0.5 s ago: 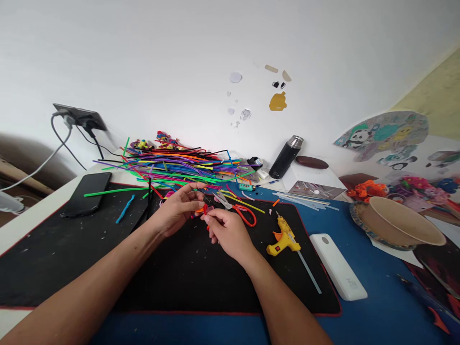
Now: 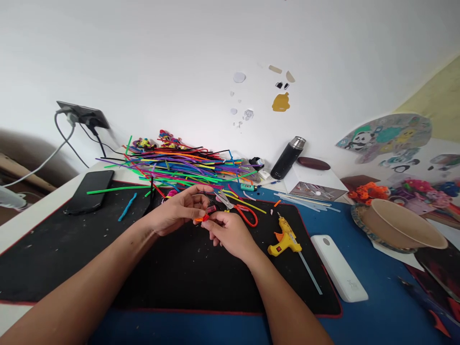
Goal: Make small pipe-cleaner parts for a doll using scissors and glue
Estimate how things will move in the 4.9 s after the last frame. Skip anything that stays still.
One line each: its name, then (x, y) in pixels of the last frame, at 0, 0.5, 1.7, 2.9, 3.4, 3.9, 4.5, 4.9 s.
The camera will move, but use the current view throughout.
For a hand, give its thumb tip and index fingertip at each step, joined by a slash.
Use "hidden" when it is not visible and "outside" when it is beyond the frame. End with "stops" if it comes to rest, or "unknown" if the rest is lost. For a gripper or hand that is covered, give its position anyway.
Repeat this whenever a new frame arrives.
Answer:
red and orange pipe-cleaner piece: (203, 218) (205, 213) (207, 216) (209, 213) (205, 209) (205, 212) (203, 221) (203, 224)
left hand: (206, 214)/(213, 191) (207, 209)/(210, 191) (211, 211)/(212, 191) (212, 212)/(215, 200) (207, 200)/(206, 192) (210, 208)/(212, 198) (209, 217)/(215, 201) (209, 220)/(215, 203)
right hand: (202, 222)/(201, 229) (206, 218)/(205, 219) (212, 214)/(211, 215) (210, 212)/(209, 215) (206, 213)/(202, 217) (209, 214)/(207, 218) (207, 216)/(208, 224) (207, 221)/(208, 228)

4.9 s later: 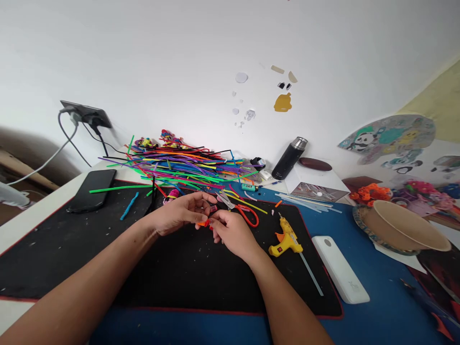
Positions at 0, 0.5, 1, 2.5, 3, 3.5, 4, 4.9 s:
red and orange pipe-cleaner piece: (204, 223) (208, 209) (210, 215) (211, 209) stops
left hand: (210, 220)/(216, 203) (210, 206)/(211, 195) (214, 211)/(214, 197) (214, 207)/(215, 202) (213, 207)/(212, 204) stops
right hand: (209, 220)/(209, 228) (212, 212)/(211, 209) (211, 216)/(209, 215) (212, 215)/(211, 211) (213, 213)/(211, 217) stops

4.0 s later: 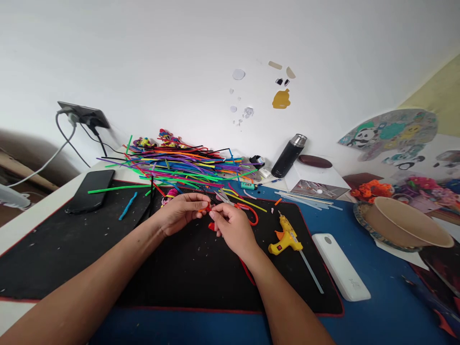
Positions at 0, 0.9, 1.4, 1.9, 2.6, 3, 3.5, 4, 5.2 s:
red and orange pipe-cleaner piece: (207, 208) (207, 209) (209, 205) (208, 204) (204, 216) (205, 222) (205, 230) (206, 222) (206, 206)
left hand: (210, 206)/(209, 200) (209, 206)/(209, 200) (208, 203)/(211, 195) (210, 199)/(206, 209) (207, 217)/(201, 220) (205, 223)/(202, 227) (205, 233)/(201, 234) (207, 223)/(200, 225) (207, 204)/(202, 208)
right hand: (212, 212)/(209, 215) (210, 214)/(207, 217) (212, 212)/(210, 215) (213, 210)/(210, 215) (206, 219)/(209, 224) (208, 224)/(211, 227) (209, 225)/(210, 231) (210, 221)/(205, 224) (208, 217)/(203, 218)

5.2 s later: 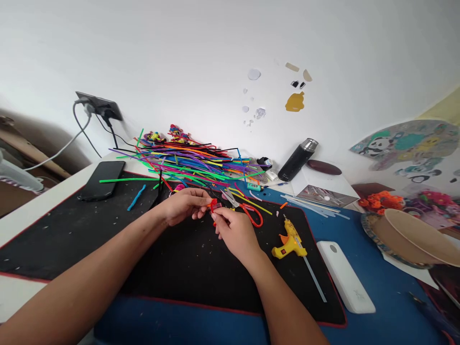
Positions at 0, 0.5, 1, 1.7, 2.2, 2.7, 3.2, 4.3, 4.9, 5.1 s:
red and orange pipe-cleaner piece: (213, 204) (210, 217) (210, 227) (213, 210) (214, 206) (215, 205) (216, 211) (215, 205) stops
left hand: (215, 202)/(208, 206) (214, 217)/(205, 220) (214, 229)/(203, 228) (217, 213)/(208, 216) (217, 205)/(210, 209) (218, 203)/(210, 208) (217, 209)/(215, 210) (219, 207)/(214, 211) (220, 209)/(216, 209) (221, 212)/(216, 209)
right hand: (214, 215)/(208, 216) (213, 218)/(214, 225) (214, 221)/(215, 224) (216, 217)/(212, 216) (213, 217)/(210, 221) (212, 217)/(208, 225) (211, 219)/(206, 226) (219, 206)/(216, 212) stops

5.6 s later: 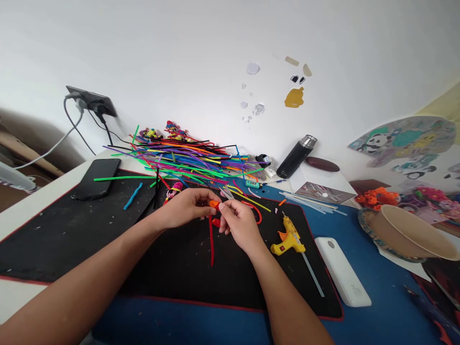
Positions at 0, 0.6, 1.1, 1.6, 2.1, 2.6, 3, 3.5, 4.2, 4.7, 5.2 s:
red and orange pipe-cleaner piece: (214, 205) (215, 207) (216, 202) (217, 202) (218, 205) (217, 194) (216, 194) (219, 195) (217, 203) (218, 208) (222, 211)
left hand: (218, 212)/(221, 207) (220, 210)/(218, 211) (220, 208)/(224, 204) (221, 206)/(222, 198) (220, 209)/(222, 202) (217, 193)/(213, 193) (216, 191)/(215, 195) (218, 193)/(214, 198) (215, 203)/(217, 203) (214, 211)/(219, 212) (221, 214)/(223, 216)
right hand: (219, 203)/(219, 212) (219, 202)/(220, 212) (219, 201)/(220, 211) (221, 200)/(222, 211) (222, 199)/(223, 210) (225, 197)/(221, 207) (210, 209)/(209, 203) (212, 209)/(214, 215) (220, 209)/(219, 213) (223, 206)/(222, 210) (223, 204)/(223, 211)

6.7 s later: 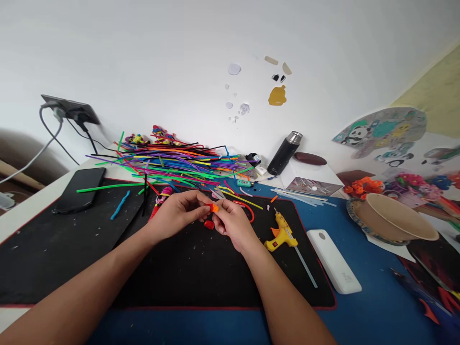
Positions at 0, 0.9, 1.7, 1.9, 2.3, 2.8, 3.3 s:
left hand: (212, 208)/(211, 208) (205, 203)/(205, 203) (213, 217)/(211, 217) (213, 214)/(211, 212) (213, 213)/(210, 211) (213, 218)/(210, 216) (213, 217)/(210, 215)

